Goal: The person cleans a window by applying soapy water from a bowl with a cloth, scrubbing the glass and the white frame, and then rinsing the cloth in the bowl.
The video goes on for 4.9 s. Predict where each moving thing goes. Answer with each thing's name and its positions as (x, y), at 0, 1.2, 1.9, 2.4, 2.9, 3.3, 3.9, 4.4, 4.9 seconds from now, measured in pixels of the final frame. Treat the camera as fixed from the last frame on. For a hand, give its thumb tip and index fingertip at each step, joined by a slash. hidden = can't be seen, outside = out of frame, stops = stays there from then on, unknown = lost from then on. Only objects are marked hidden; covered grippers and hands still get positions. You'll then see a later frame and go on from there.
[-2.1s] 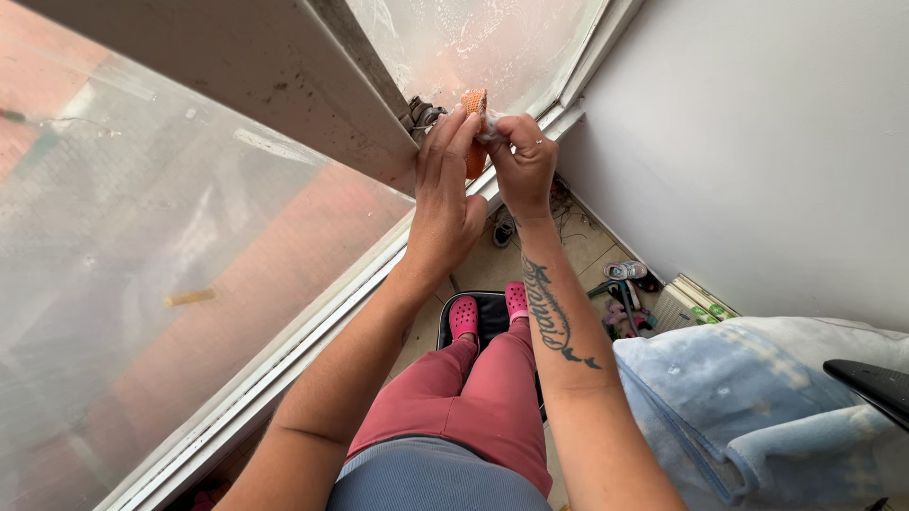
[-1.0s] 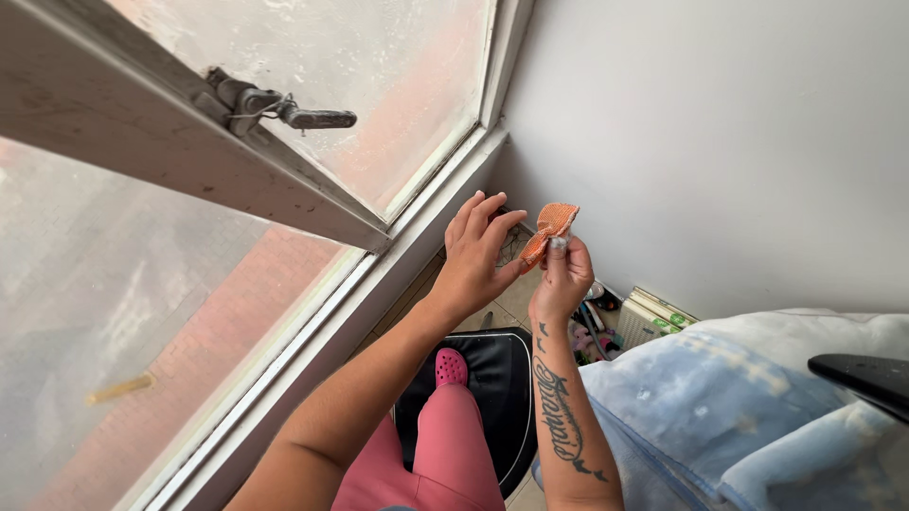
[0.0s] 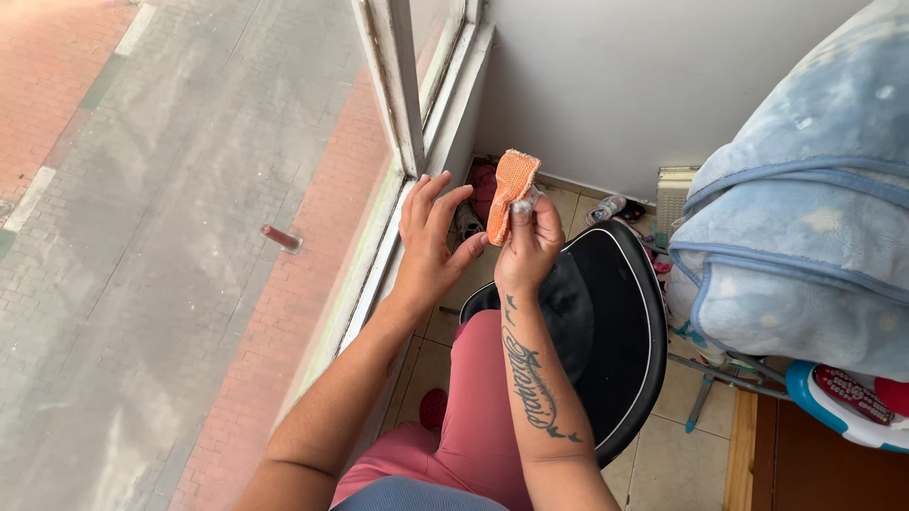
orange sponge: (508, 192) outside outside outside outside outside outside stops
left hand: (489, 241)/(467, 190) outside outside outside outside outside outside outside outside
right hand: (522, 198)/(518, 189) outside outside outside outside outside outside outside outside

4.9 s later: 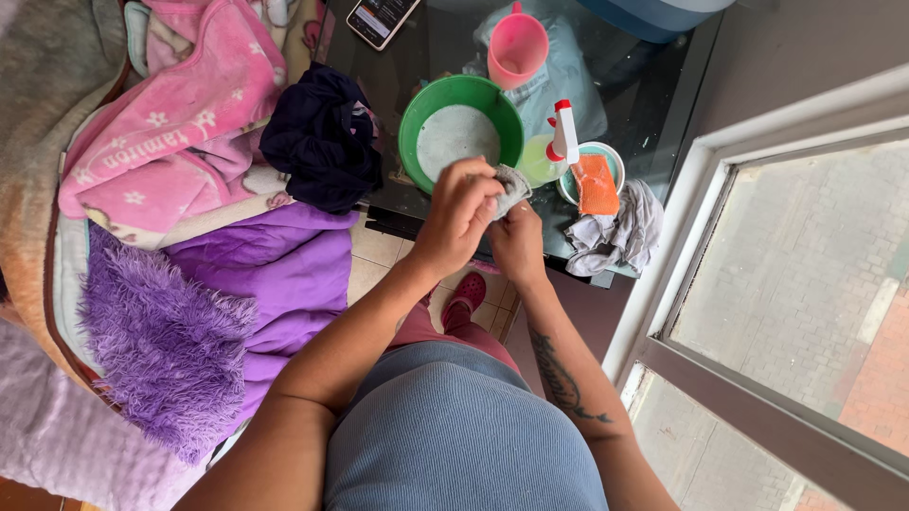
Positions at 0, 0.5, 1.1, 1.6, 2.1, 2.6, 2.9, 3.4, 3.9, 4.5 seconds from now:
small grey cleaning cloth: (508, 189) (525, 192) (646, 337) outside outside outside outside outside outside outside
left hand: (494, 197)/(499, 189) (502, 208)/(497, 205) (653, 290)/(639, 293) outside outside outside outside outside outside outside
right hand: (492, 213)/(490, 196) (517, 224)/(515, 185) (659, 349)/(671, 319) outside outside outside outside outside outside outside

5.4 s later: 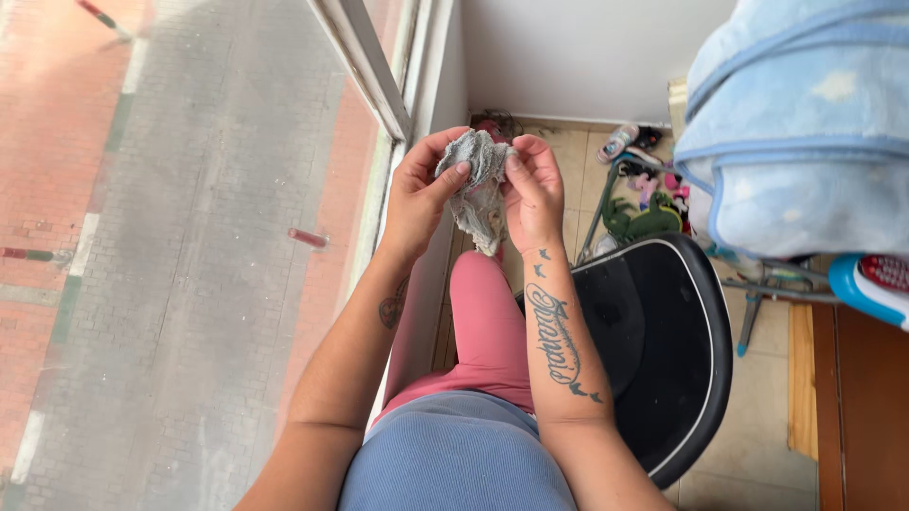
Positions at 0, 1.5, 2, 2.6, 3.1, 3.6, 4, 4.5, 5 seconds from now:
small grey cleaning cloth: (477, 185) outside outside outside outside outside outside outside outside
left hand: (466, 166)/(466, 134) outside outside outside outside outside outside outside outside
right hand: (516, 156)/(522, 142) outside outside outside outside outside outside outside outside

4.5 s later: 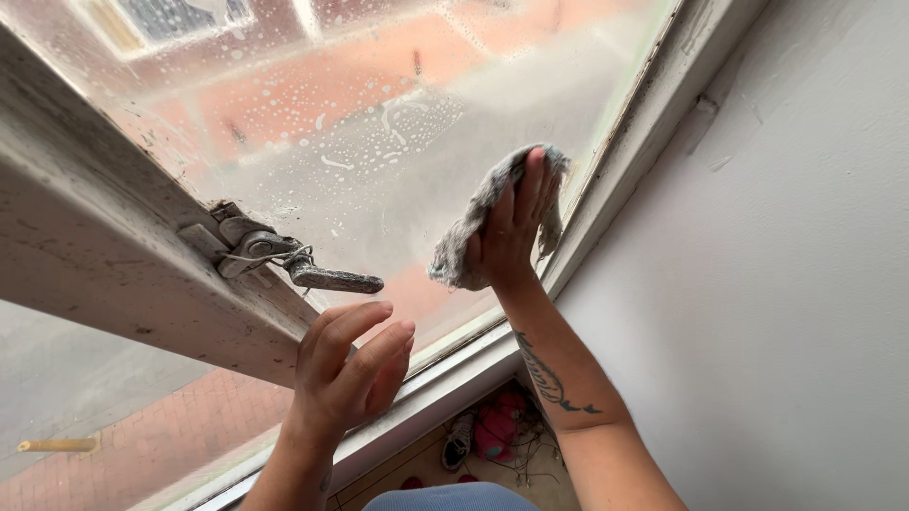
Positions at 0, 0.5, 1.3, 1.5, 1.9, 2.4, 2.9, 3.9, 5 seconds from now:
small grey cleaning cloth: (490, 210) (565, 166) (550, 243) (565, 200) (577, 169) (569, 133) (568, 174) (580, 200) (528, 211)
left hand: (404, 333)/(405, 327) (434, 363)/(436, 349) (499, 347)/(502, 341) (512, 353)/(519, 343) (467, 332)/(467, 324) (486, 312)/(490, 281) (508, 287)/(510, 265) (526, 292)/(530, 274) (492, 311)/(495, 293)
right hand: (470, 230)/(512, 173) (545, 156)/(570, 133) (571, 218)/(571, 212) (580, 189)/(584, 181) (609, 152)/(610, 142) (582, 136)/(595, 115) (577, 164)/(583, 148) (598, 204)/(595, 189) (499, 231)/(526, 200)

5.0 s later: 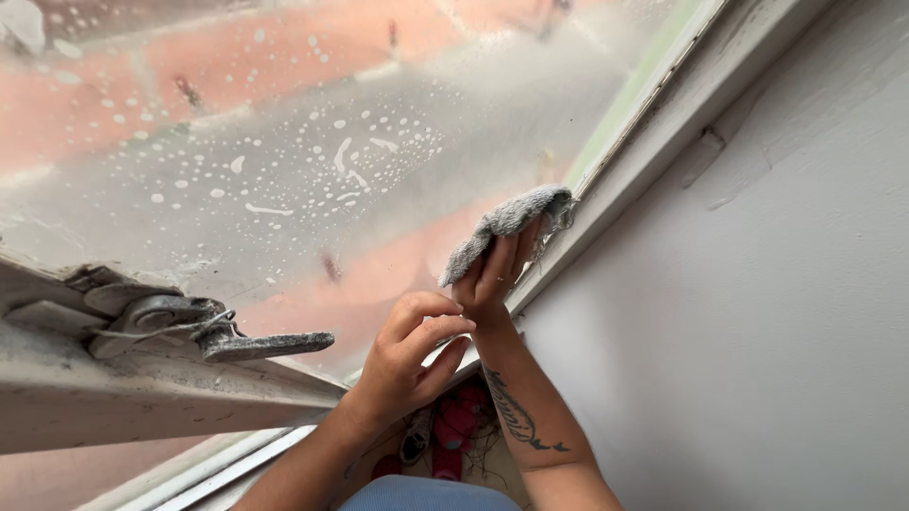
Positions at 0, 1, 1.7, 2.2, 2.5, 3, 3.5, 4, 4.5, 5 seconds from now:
small grey cleaning cloth: (508, 221) (503, 231) (519, 220) (526, 243) (520, 245) (502, 260) (491, 293) (508, 276) (564, 244) (505, 309)
left hand: (466, 340)/(470, 324) (431, 363)/(427, 329) (432, 373)/(426, 347) (461, 382)/(461, 358) (470, 372)/(472, 348) (499, 360)/(500, 309) (490, 359)/(489, 316) (486, 364)/(489, 328) (486, 371)/(491, 345) (494, 365)/(494, 349)
right hand: (476, 242)/(507, 210) (515, 218)/(526, 211) (526, 219)/(530, 211) (533, 238)/(539, 231) (536, 238)/(542, 230) (509, 264)/(515, 258) (493, 290)/(494, 291) (512, 278)/(515, 282) (560, 256)/(579, 253) (511, 307)/(519, 303)

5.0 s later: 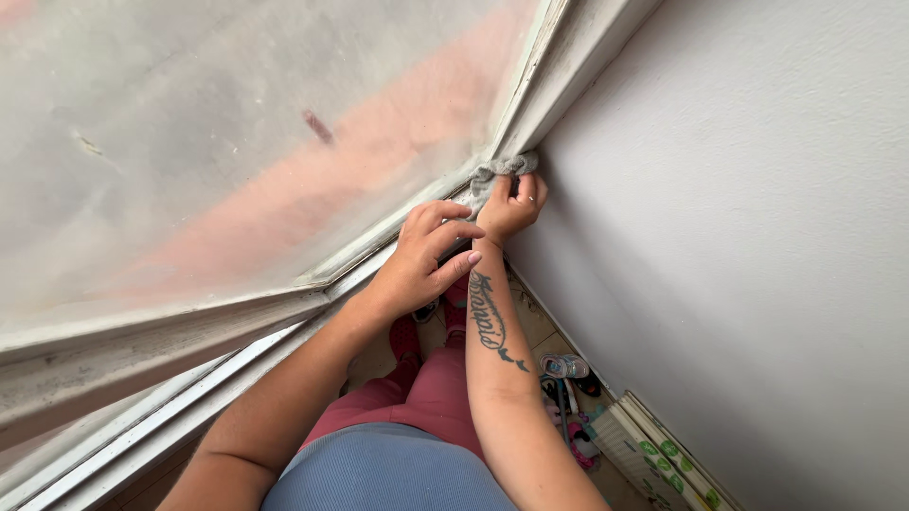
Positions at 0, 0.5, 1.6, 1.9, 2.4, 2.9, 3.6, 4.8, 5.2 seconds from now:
small grey cleaning cloth: (500, 172) (480, 150) (427, 194) (470, 172) (422, 218) (471, 188) (492, 212) (430, 208) (399, 198)
left hand: (478, 259)/(479, 236) (425, 265)/(423, 235) (436, 275)/(428, 225) (440, 279)/(439, 235) (438, 280)/(439, 250) (422, 266)/(421, 244) (424, 268)/(422, 247) (406, 272)/(396, 240) (386, 316)/(375, 288)
right hand: (508, 168)/(518, 162) (496, 138)/(505, 123) (432, 203)/(439, 192) (485, 169)/(495, 156) (434, 216)/(432, 217) (474, 192)/(479, 184) (517, 197)/(526, 189) (439, 197)/(449, 196) (388, 204)/(405, 202)

